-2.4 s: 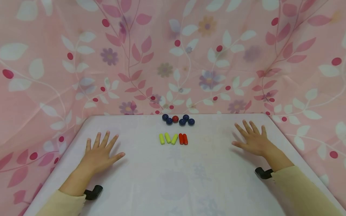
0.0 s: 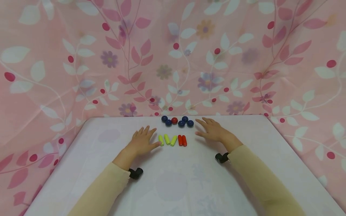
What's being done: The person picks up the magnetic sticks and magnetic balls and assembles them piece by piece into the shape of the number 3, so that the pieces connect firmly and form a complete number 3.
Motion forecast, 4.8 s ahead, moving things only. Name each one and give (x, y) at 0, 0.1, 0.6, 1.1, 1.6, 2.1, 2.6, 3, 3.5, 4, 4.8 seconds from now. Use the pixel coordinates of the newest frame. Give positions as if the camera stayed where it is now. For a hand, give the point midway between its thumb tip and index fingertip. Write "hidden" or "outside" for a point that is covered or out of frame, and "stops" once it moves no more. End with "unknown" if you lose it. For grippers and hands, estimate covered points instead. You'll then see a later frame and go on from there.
yellow magnetic stick: (161, 140) (161, 140) (161, 140) (161, 140) (162, 141) (162, 141) (161, 141) (161, 143) (162, 146) (166, 152) (177, 159)
blue magnetic ball: (190, 124) (190, 124) (190, 124) (190, 124) (191, 123) (191, 124) (191, 125) (192, 130) (192, 137) (190, 146) (188, 157)
left hand: (157, 136) (157, 135) (157, 134) (159, 135) (161, 138) (161, 138) (161, 139) (161, 141) (163, 145) (167, 152) (178, 159)
right hand: (195, 126) (194, 126) (191, 124) (190, 122) (189, 123) (189, 124) (190, 126) (191, 131) (191, 138) (189, 148) (186, 159)

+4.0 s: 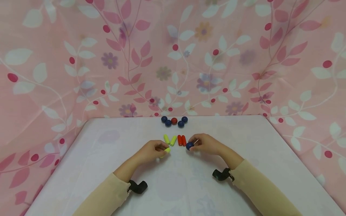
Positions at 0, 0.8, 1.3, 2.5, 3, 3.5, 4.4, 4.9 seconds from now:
yellow magnetic stick: (165, 152) (177, 158) (178, 159) stops
blue magnetic ball: (190, 146) (187, 156) (187, 157) stops
left hand: (167, 152) (177, 158) (179, 159) (176, 153) (169, 139) (163, 121) (163, 115) (163, 117)
right hand: (188, 147) (186, 158) (186, 159) stops

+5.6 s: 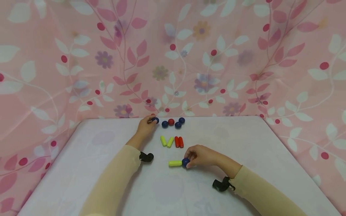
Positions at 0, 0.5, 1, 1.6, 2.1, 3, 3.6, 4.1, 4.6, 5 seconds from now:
blue magnetic ball: (156, 121) (155, 127) (156, 138) (158, 153) (159, 160) (164, 163) stops
left hand: (154, 118) (155, 126) (156, 137) (157, 152) (160, 159) (163, 164) stops

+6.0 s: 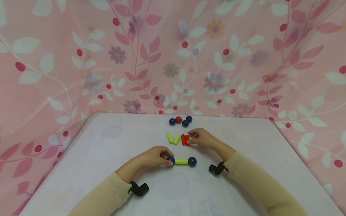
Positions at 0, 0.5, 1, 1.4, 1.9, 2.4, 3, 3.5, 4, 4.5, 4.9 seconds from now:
red magnetic stick: (188, 140) (188, 140) (191, 142) (193, 143) (192, 146) (192, 149) (192, 151) stops
left hand: (172, 162) (172, 162) (172, 162) (174, 161) (178, 162) stops
right hand: (186, 139) (185, 140) (189, 140) (191, 142) (190, 144) (189, 147) (189, 150) (189, 151) (191, 148) (192, 140) (192, 129)

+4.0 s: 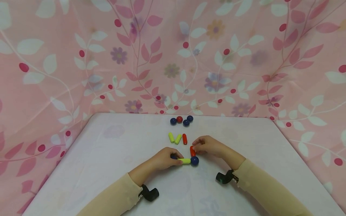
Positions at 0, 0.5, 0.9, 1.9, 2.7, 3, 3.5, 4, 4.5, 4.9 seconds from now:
blue magnetic ball: (190, 119) (190, 119) (190, 119) (190, 119) (191, 119) (193, 120) (194, 122) (195, 129) (194, 136) (193, 139)
left hand: (182, 162) (182, 162) (182, 162) (181, 162) (182, 162) (182, 162) (182, 162) (183, 161) (190, 161) (192, 162)
right hand: (192, 148) (193, 139) (193, 128) (190, 117) (189, 116) (191, 117) (193, 120) (193, 127) (192, 134) (191, 137)

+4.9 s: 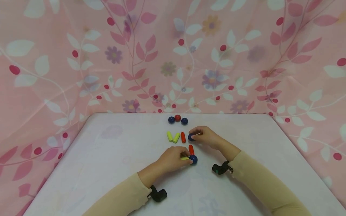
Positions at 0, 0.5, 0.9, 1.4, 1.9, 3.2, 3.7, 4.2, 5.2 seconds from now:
left hand: (191, 161) (190, 161) (190, 162) (190, 163) (190, 163) (187, 163) (187, 162) (184, 149) (184, 135)
right hand: (189, 136) (188, 137) (188, 138) (188, 140) (188, 140) (193, 146) (193, 150) (193, 152) (192, 153)

